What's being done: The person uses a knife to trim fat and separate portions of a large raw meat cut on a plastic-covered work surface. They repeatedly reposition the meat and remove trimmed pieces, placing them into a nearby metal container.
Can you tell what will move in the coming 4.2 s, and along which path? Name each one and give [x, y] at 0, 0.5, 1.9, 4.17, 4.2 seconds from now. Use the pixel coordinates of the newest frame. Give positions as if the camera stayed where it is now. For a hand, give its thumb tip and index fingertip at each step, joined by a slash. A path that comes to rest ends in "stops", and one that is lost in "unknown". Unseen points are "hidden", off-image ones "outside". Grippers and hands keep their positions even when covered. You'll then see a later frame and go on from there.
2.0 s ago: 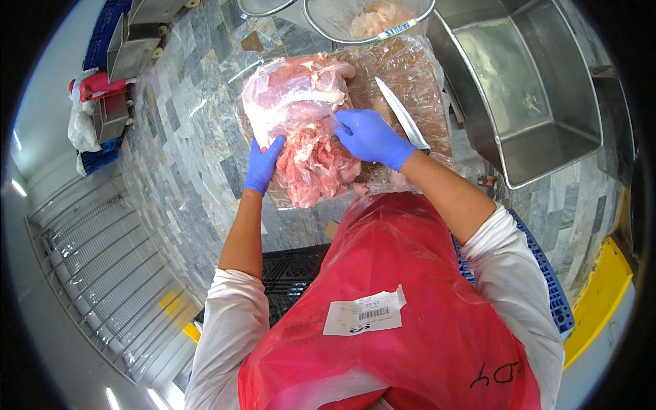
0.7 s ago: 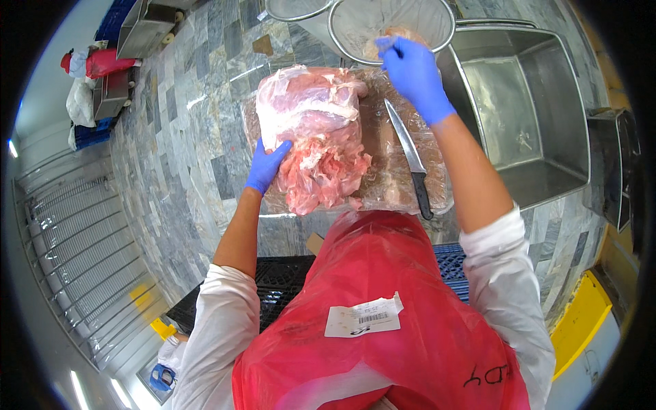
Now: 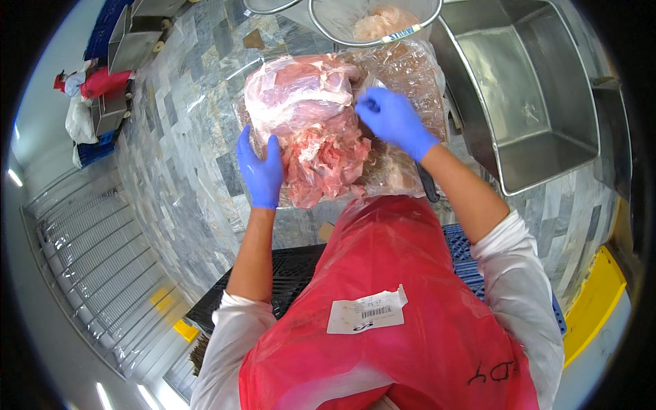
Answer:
left hand: [279, 138]/[247, 129] [329, 147]/[307, 132] [331, 141]/[315, 129] [320, 101]/[333, 99] [332, 104]/[344, 103]
right hand: [355, 110]/[361, 104] [366, 159]/[376, 161] [320, 128]/[322, 126] [390, 99]/[377, 96] [392, 94]/[379, 90]

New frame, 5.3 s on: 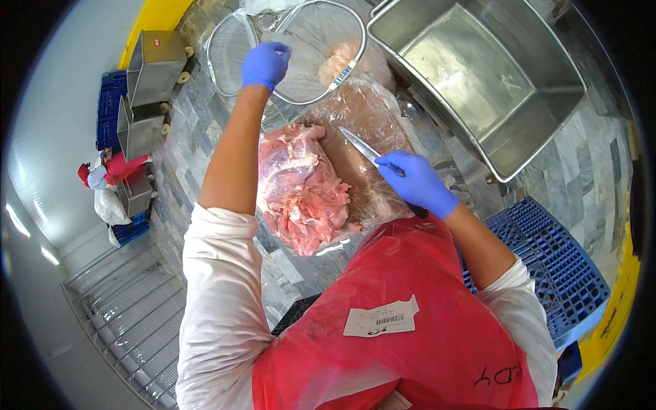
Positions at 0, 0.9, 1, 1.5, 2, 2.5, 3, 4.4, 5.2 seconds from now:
black-handled knife: [377, 161] [389, 167] [390, 167] [388, 164] [377, 208] [355, 195] [359, 209] [363, 208] [360, 202]
left hand: [289, 54]/[286, 45] [271, 60]/[252, 44] [269, 57]/[248, 41] [259, 112]/[230, 103] [262, 193]/[257, 191] [260, 191]/[256, 186] [272, 194]/[256, 192] [294, 200]/[280, 192] [264, 188]/[263, 184]
right hand: [381, 170]/[378, 162] [401, 204]/[404, 199] [403, 205]/[406, 200] [404, 194]/[410, 181] [413, 230]/[415, 220] [382, 202]/[392, 200] [382, 229]/[385, 207] [385, 222]/[396, 220] [375, 221]/[386, 207]

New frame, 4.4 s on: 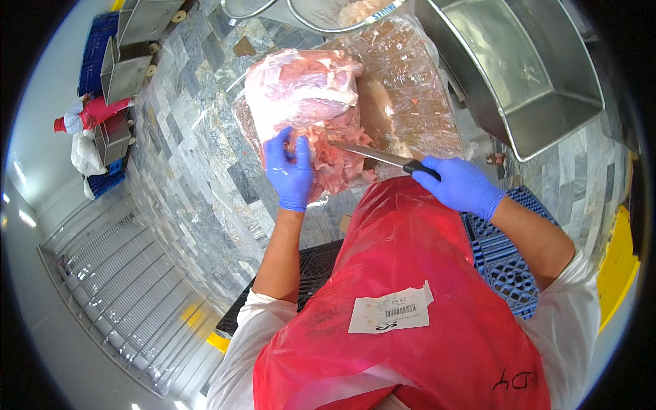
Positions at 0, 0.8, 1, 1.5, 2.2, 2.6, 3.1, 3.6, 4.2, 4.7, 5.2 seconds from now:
black-handled knife: [390, 158] [378, 153] [384, 142] [359, 145] [407, 167] [400, 170] [392, 174] [374, 155] [394, 162] stops
left hand: [304, 140]/[286, 131] [265, 125]/[262, 123] [262, 123]/[268, 123] [268, 122]/[276, 120] [257, 124]/[268, 128] [251, 132]/[263, 138] [249, 134]/[265, 140] [246, 139]/[266, 145] [248, 140]/[266, 150] [243, 139]/[263, 146] [248, 140]/[267, 152]
right hand: [418, 176]/[425, 176] [396, 175]/[409, 162] [400, 164]/[412, 150] [390, 168]/[398, 151] [440, 192]/[444, 182] [431, 200]/[430, 185] [417, 200]/[423, 186] [405, 180]/[412, 170] [422, 178]/[425, 178] [415, 178]/[415, 183] [417, 184]/[431, 180]

